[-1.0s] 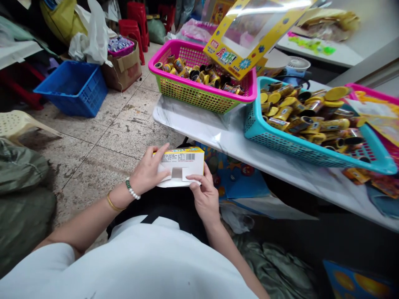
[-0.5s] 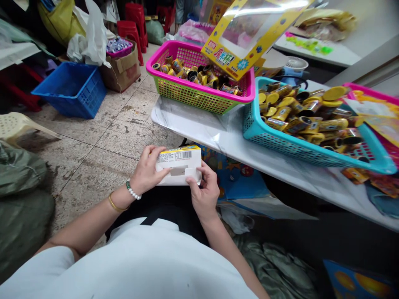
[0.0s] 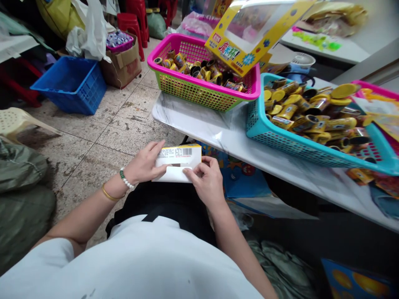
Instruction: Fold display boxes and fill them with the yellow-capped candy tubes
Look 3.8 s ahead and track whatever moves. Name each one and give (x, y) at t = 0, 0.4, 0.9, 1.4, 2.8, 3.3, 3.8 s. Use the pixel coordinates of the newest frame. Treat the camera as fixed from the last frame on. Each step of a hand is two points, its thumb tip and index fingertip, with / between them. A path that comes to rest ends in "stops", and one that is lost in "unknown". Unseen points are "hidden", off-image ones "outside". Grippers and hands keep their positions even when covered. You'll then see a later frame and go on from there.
yellow display box with window: (178, 163) (177, 162) (178, 163) (177, 161) hidden outside outside
yellow display box with window: (252, 32) (252, 32) (252, 32) (252, 32) (252, 32) (252, 32) (259, 14)
left hand: (167, 164)/(167, 141) (164, 163)/(166, 142) (165, 164)/(167, 143) (171, 175)/(165, 144) unknown
right hand: (185, 168)/(192, 177) (183, 167)/(184, 161) (184, 166)/(185, 164) (187, 162)/(190, 161) unknown

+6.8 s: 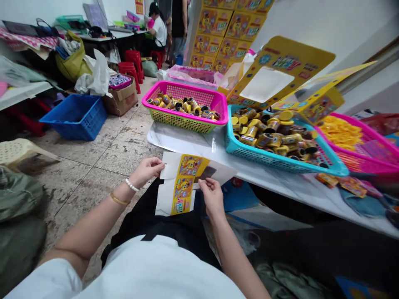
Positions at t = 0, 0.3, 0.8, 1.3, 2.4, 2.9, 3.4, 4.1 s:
yellow display box with window: (187, 183) (182, 186) (187, 193) (194, 209) (208, 236) (185, 210) (186, 222) (164, 199)
left hand: (169, 166)/(163, 168) (168, 163)/(164, 167) (181, 188)/(183, 169) (187, 195)/(187, 176) (192, 224)/(184, 229) outside (179, 193)/(180, 177) (154, 187)/(161, 180)
right hand: (198, 179)/(203, 178) (196, 183)/(206, 173) (214, 179)/(216, 180) (227, 200)/(226, 196) (204, 209)/(207, 219) (191, 186)/(188, 189) (185, 191)/(186, 197) (189, 193)/(174, 190)

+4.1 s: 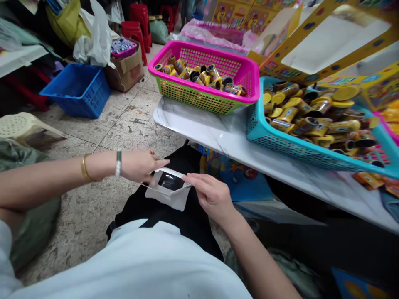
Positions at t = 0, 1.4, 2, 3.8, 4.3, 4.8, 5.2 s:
yellow display box with window: (170, 187) (170, 188) (170, 185) (180, 181) (185, 171) (196, 185) (175, 183)
left hand: (159, 174)/(167, 166) (176, 162)/(180, 164) (159, 180)/(155, 157) (164, 163)/(160, 154) (154, 149)/(165, 153) unknown
right hand: (199, 184)/(181, 179) (181, 190)/(196, 162) (179, 187)/(185, 173) (193, 179)/(195, 169) (202, 194)/(209, 175) (213, 207)/(208, 205) (191, 201)/(191, 210)

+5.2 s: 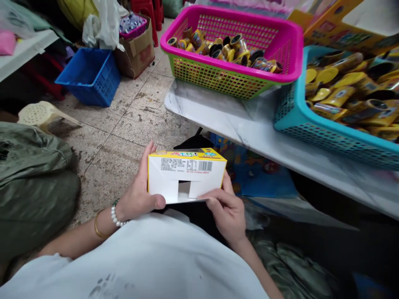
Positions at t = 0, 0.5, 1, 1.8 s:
yellow display box with window: (186, 175) (191, 167) (187, 173) (188, 172)
left hand: (164, 204)/(151, 145) (183, 171)/(165, 140) (180, 172)/(167, 149) (177, 169)/(165, 152)
right hand: (203, 195)/(202, 203) (203, 177)/(212, 184) (199, 182)/(207, 186) (196, 172)/(201, 181)

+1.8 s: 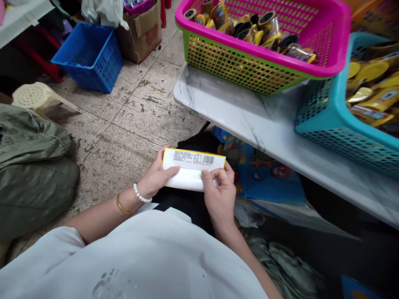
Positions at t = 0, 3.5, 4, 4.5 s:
yellow display box with window: (192, 169) outside stops

